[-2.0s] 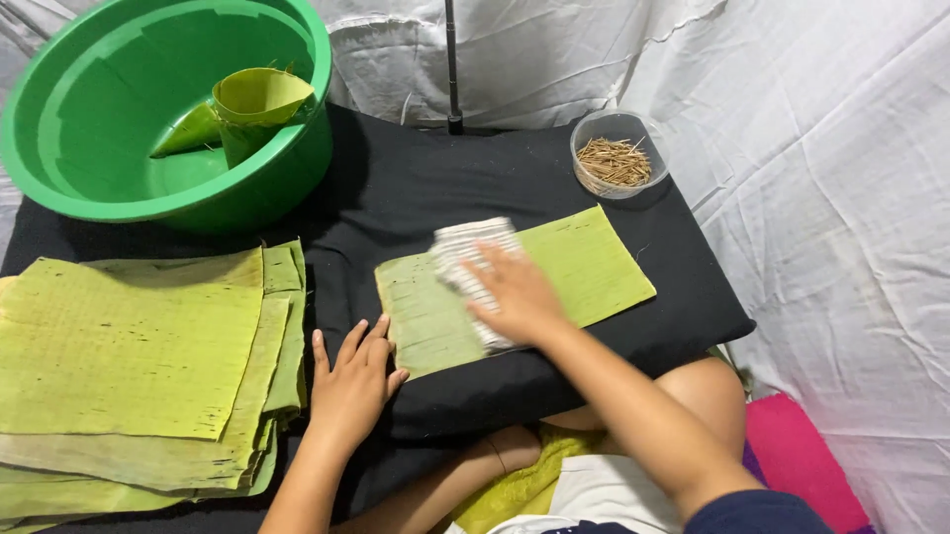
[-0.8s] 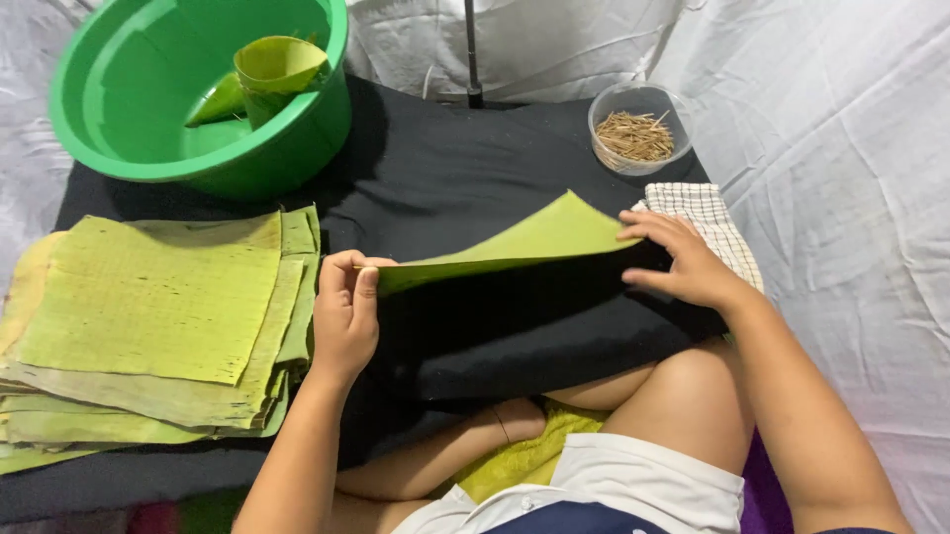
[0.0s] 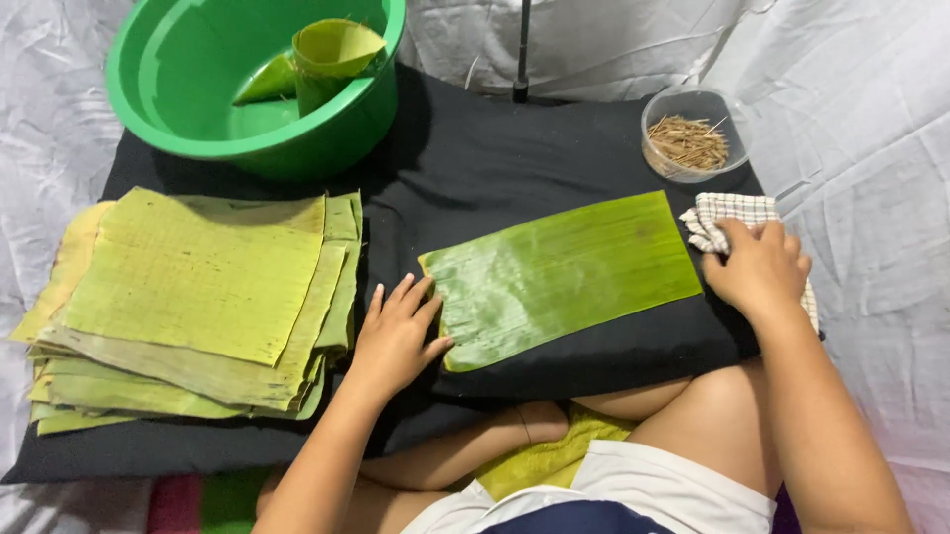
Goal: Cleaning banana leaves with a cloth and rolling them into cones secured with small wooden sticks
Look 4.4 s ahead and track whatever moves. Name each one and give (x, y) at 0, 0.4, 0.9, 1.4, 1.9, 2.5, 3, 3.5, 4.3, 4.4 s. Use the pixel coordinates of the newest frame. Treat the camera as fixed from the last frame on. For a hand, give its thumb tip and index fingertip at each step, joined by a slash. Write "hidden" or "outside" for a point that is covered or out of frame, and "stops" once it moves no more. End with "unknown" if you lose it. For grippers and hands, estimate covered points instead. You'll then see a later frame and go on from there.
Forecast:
long green banana leaf: (561, 277) (561, 277) (554, 275) (551, 282) (547, 273) (541, 278) (539, 264) (540, 259) (574, 288) (592, 280)
white checkered cloth: (750, 245) (600, 273) (552, 260) (713, 242) (725, 249) stops
left hand: (448, 342)/(436, 297) (450, 353)/(436, 299) (445, 356)/(429, 304) (446, 361)/(440, 314) (453, 344)/(461, 333) (423, 220)/(417, 195) (544, 252)/(530, 218) (550, 252)/(534, 216) (479, 235)/(421, 176) (470, 254)/(442, 206)
right hand: (711, 260)/(724, 224) (596, 258)/(603, 239) (504, 278)/(508, 232) (723, 216)/(700, 191) (630, 325)/(620, 275) (668, 250)/(669, 241) (607, 363)/(605, 370) (607, 393)/(603, 397) (707, 318)/(697, 312) (734, 292)/(716, 276)

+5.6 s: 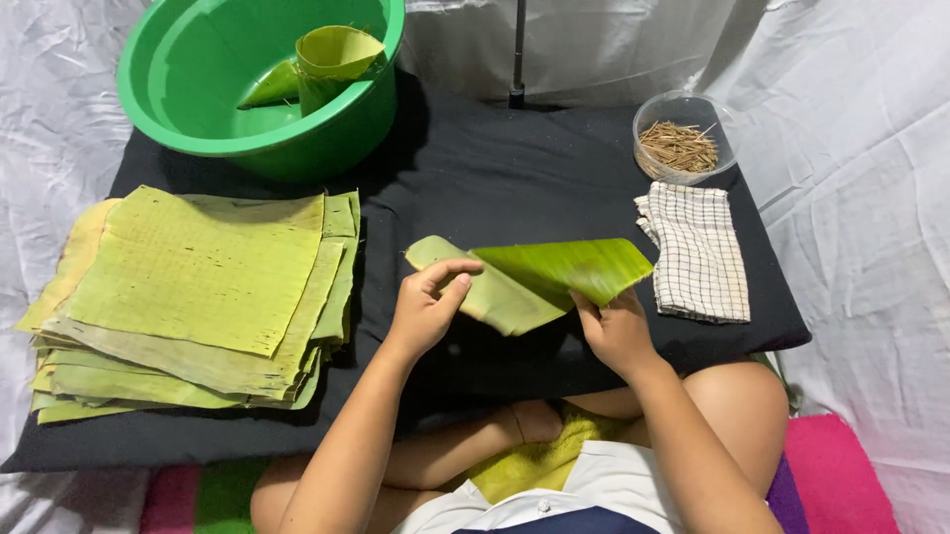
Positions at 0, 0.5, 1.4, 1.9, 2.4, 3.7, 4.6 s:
long green banana leaf: (534, 279) (581, 289) (567, 281) (570, 269) (587, 210) (615, 120) (607, 121)
left hand: (468, 280)/(481, 267) (533, 351)/(559, 253) (552, 339)/(541, 287) (538, 300)/(541, 281) (551, 233)/(575, 225) (600, 141)/(614, 134) (597, 138)/(610, 132)
right hand: (579, 295)/(578, 283) (599, 320)/(578, 300) (577, 315)/(566, 255) (571, 293)/(567, 237) (659, 180)/(657, 148) (663, 180)/(662, 170) (654, 176)/(656, 177)

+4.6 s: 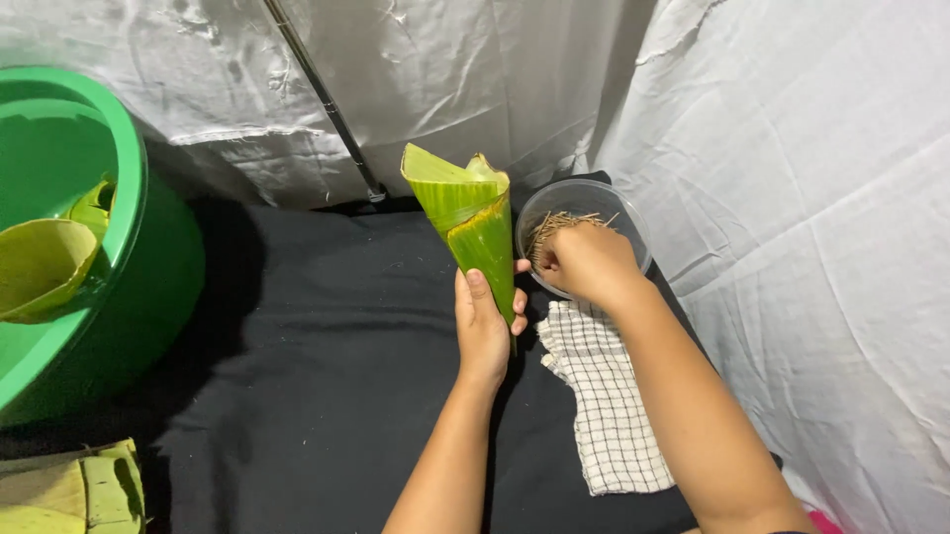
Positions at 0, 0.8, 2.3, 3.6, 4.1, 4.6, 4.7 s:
small wooden stick: hidden (570, 245) (530, 259) (508, 272) stops
right hand: (552, 276)/(556, 274) (574, 248)/(574, 227) (533, 261)/(538, 251) (515, 267)/(512, 267) (510, 276)/(508, 274) (513, 279)/(512, 281) (519, 274)/(519, 279)

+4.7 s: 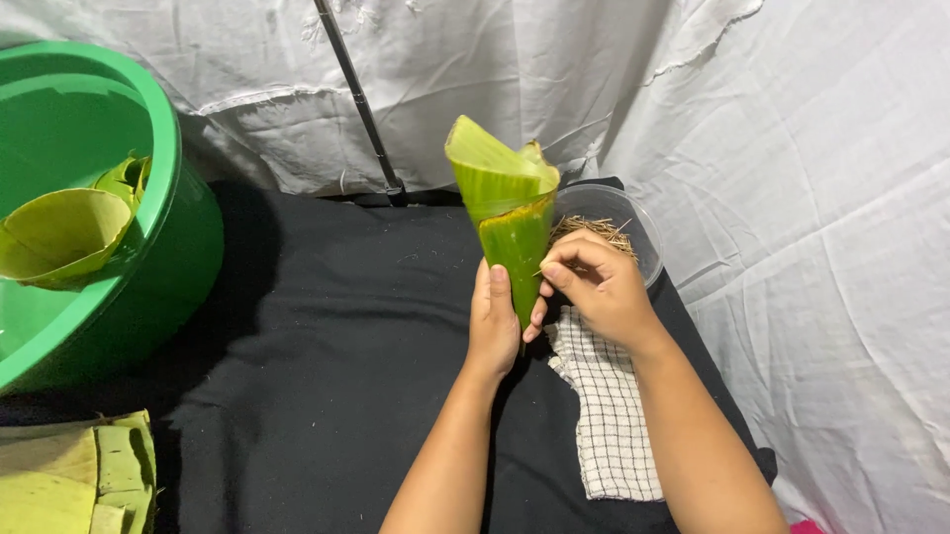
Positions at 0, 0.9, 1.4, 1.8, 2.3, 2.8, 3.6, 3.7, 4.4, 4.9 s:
long green banana leaf: (511, 223) (529, 226) (532, 218) (574, 232) (416, 448) outside (355, 531) (370, 512) (391, 474) outside
left hand: (492, 261)/(521, 246) (523, 277)/(530, 243) (548, 288)/(536, 256) (499, 317)/(482, 266) (368, 381)/(364, 336) (343, 446)/(349, 384) (296, 532)/(300, 465) (297, 508)/(308, 450) (284, 466)/(296, 427) (236, 499)/(220, 446)
right hand: (542, 269)/(541, 275) (547, 273)/(545, 276) (577, 244)/(613, 181) (573, 261)/(588, 236) (464, 459)/(424, 480) (430, 521)/(352, 515) (427, 488)/(427, 457) (419, 489)/(428, 451) (415, 506)/(429, 466) outside/(387, 512)

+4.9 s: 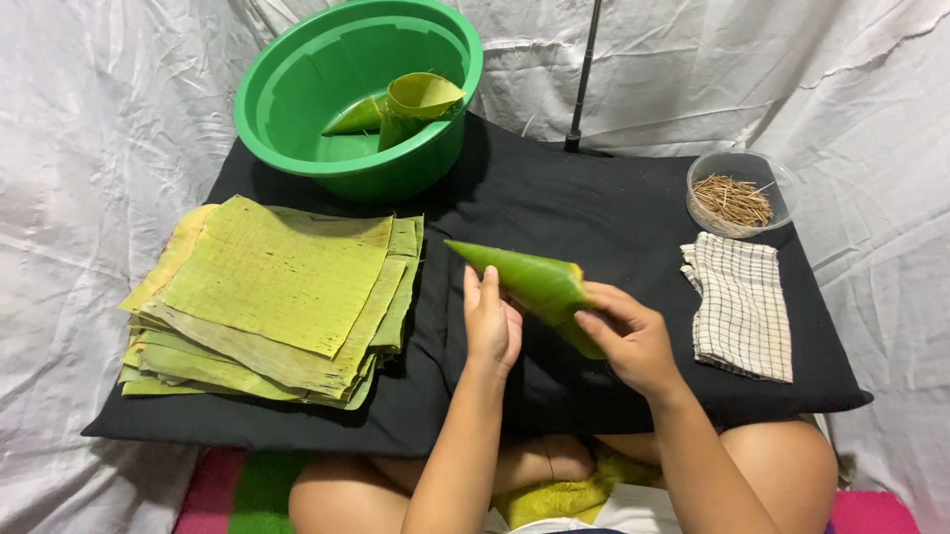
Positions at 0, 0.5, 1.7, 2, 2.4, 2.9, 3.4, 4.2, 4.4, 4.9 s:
long green banana leaf: (539, 288) (534, 262) (371, 122) stops
yellow-green rectangular banana leaf: (279, 273) (279, 273) (279, 273) (279, 273) (307, 258) (322, 220) (522, 269) (416, 280) (333, 280) (373, 242)
pale streaked banana leaf: (275, 359) (275, 359) (275, 359) (275, 359) (275, 359) (275, 359) (275, 359) (356, 363) (292, 354) (266, 306)
left hand: (494, 253)/(463, 245) (495, 266)/(471, 242) (326, 146)/(329, 130) (224, 237)/(221, 225) (231, 262)/(202, 252) (221, 257)/(213, 254) (414, 288)/(419, 282) (291, 283)/(298, 275) (227, 289)/(230, 282) (252, 272)/(256, 261)
right hand: (574, 316)/(570, 298) (566, 298)/(586, 243) (450, 95)/(456, 83) (401, 243)/(393, 228) (372, 271)/(389, 225) (449, 210)/(445, 195) (628, 246)/(628, 239) (513, 256)/(516, 240) (411, 244)/(418, 230) (478, 194)/(475, 188)

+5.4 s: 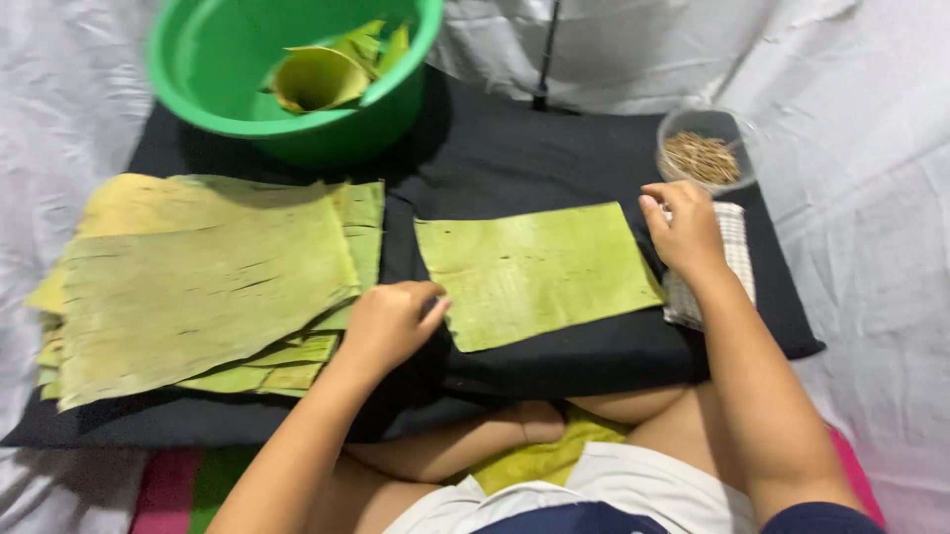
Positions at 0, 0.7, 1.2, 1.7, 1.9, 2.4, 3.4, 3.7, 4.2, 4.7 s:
white checkered cloth: (715, 267) (543, 234) (503, 255) (541, 252) (485, 294) (676, 271) (740, 303) (740, 303) (701, 267) (491, 281)
yellow-green rectangular banana leaf: (537, 274) (519, 279) (544, 269) (530, 274) (549, 274) (532, 272) (579, 260) (545, 271) stops
left hand: (441, 308)/(439, 297) (458, 331)/(435, 285) (458, 335)/(432, 287) (455, 335)/(432, 284) (448, 327)/(427, 287) (453, 336)/(430, 287) (439, 259)/(431, 252) (440, 265)/(444, 259) (457, 343)/(446, 284) (451, 352)/(434, 305)
right hand: (646, 202)/(645, 191) (551, 232)/(558, 223) (471, 278)/(470, 238) (532, 252)/(528, 226) (445, 314)/(446, 271) (651, 273)/(636, 246) (676, 184)/(672, 178) (626, 191)/(627, 172) (705, 230)/(710, 211) (446, 297)/(446, 260)

